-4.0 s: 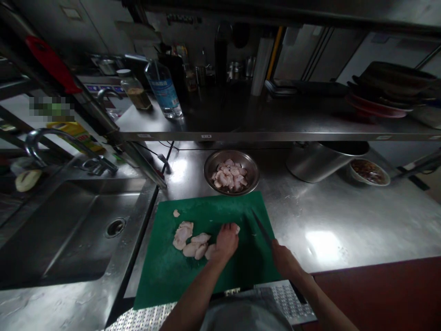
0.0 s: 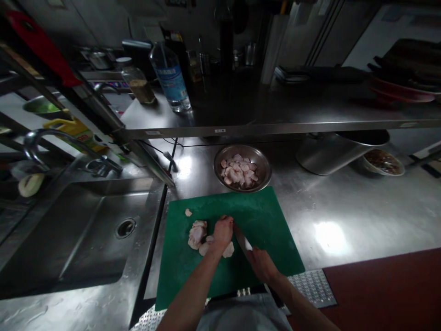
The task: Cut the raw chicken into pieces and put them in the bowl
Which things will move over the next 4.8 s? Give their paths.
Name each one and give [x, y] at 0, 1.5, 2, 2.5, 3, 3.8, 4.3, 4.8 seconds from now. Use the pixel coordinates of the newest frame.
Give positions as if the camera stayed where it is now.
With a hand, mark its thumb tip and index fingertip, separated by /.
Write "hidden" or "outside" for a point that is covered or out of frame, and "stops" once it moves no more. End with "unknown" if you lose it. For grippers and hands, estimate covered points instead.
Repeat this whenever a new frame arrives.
kitchen knife: [246, 246] [282, 241] [283, 243] [282, 243] [281, 241] [273, 239] [272, 239] [271, 244]
raw chicken piece: [217, 236] [217, 236] [247, 216] [246, 221] [248, 225] [248, 223] stops
left hand: [231, 223]/[234, 224] [240, 213]/[238, 213] [247, 221]/[247, 219] [245, 225]/[242, 221] [241, 228]/[239, 226] [244, 227]/[247, 223] [246, 231]/[250, 226] [249, 229]/[252, 226]
right hand: [250, 251]/[249, 258] [288, 245]/[286, 249] [290, 247]/[287, 250] [289, 248]/[286, 250] [288, 247]/[285, 248] [281, 245]/[276, 244] [286, 250]/[279, 246] [286, 261]/[276, 253]

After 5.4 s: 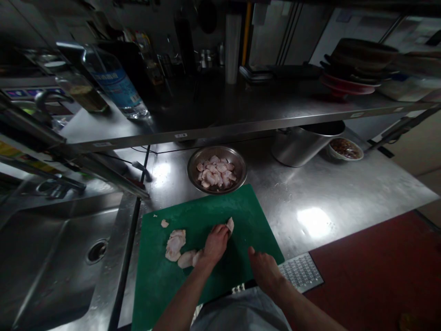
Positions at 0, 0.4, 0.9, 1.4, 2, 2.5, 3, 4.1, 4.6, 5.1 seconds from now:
kitchen knife: [247, 248] [246, 248] [263, 229] [264, 232] [254, 233] [245, 242] hidden hidden hidden [251, 236]
raw chicken piece: [178, 239] [178, 239] [178, 239] [195, 230] [214, 220] [222, 229] [223, 230] [231, 223] hidden hidden
raw chicken piece: hidden hidden hidden [173, 249] [173, 249] [173, 249] [173, 249] [173, 249] [178, 247] [214, 224]
left hand: [226, 234]/[230, 233] [225, 236]/[229, 236] [230, 237]/[232, 230] [184, 218]/[182, 214] [212, 221]/[211, 219] [221, 235]/[224, 235] [221, 237]/[226, 235] [229, 228]/[230, 223] [183, 246]/[179, 241] [210, 232]/[210, 225]
right hand: [256, 257]/[250, 254] [249, 262]/[247, 256] [271, 241]/[268, 241] [272, 242]/[268, 244] [261, 239]/[258, 238] [256, 248]/[250, 244] unknown

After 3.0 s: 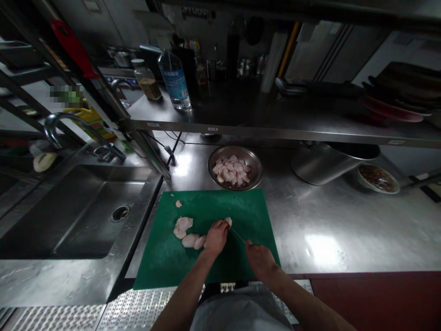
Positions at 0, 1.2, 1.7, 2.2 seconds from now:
raw chicken piece: [227, 222] [236, 219] hidden hidden
raw chicken piece: [183, 224] [183, 224] [187, 224] [222, 214]
left hand: [225, 228]/[229, 228] [234, 222]/[236, 218] [191, 225]/[188, 220] [216, 221]/[217, 214]

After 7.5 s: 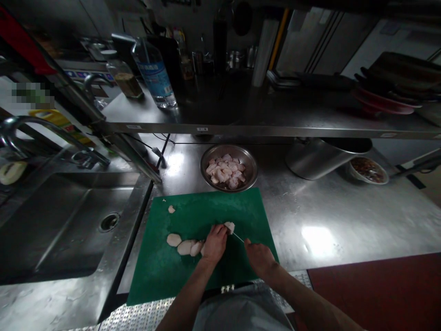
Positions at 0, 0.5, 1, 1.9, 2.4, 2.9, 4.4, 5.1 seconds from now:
kitchen knife: [242, 240] [236, 239] [263, 237] [253, 238] [249, 240] [237, 235] [265, 240] [252, 241]
raw chicken piece: [174, 240] [174, 240] [174, 240] [187, 233] [224, 229] [226, 225] [232, 220] hidden
left hand: [224, 234]/[229, 233] [223, 235]/[228, 235] [232, 236]/[234, 229] [191, 233]/[191, 232] [216, 225]/[218, 224] [222, 231]/[226, 230] [231, 222]/[231, 216] [188, 254]/[186, 248]
right hand: [249, 251]/[247, 246] [247, 252]/[243, 245] [273, 250]/[267, 249] [259, 245]/[256, 243] [262, 252]/[254, 244] [246, 248]/[244, 244] [273, 249]/[267, 248] [260, 250]/[255, 249]

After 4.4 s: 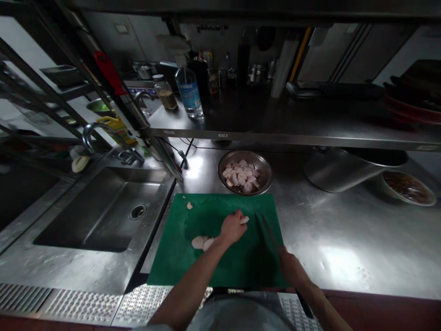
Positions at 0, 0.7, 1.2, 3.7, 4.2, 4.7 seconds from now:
kitchen knife: [276, 245] [262, 244] hidden [251, 235] [252, 234] [280, 247]
raw chicken piece: [199, 242] [201, 242] [212, 227] [243, 223] [242, 224] [248, 204]
left hand: [242, 221]/[243, 216] [201, 246]/[200, 240] [203, 217]/[206, 215] [237, 229]/[242, 228] [237, 229]/[240, 228] [245, 209]/[246, 204]
right hand: [284, 255]/[278, 254] [270, 254]/[265, 252] unknown

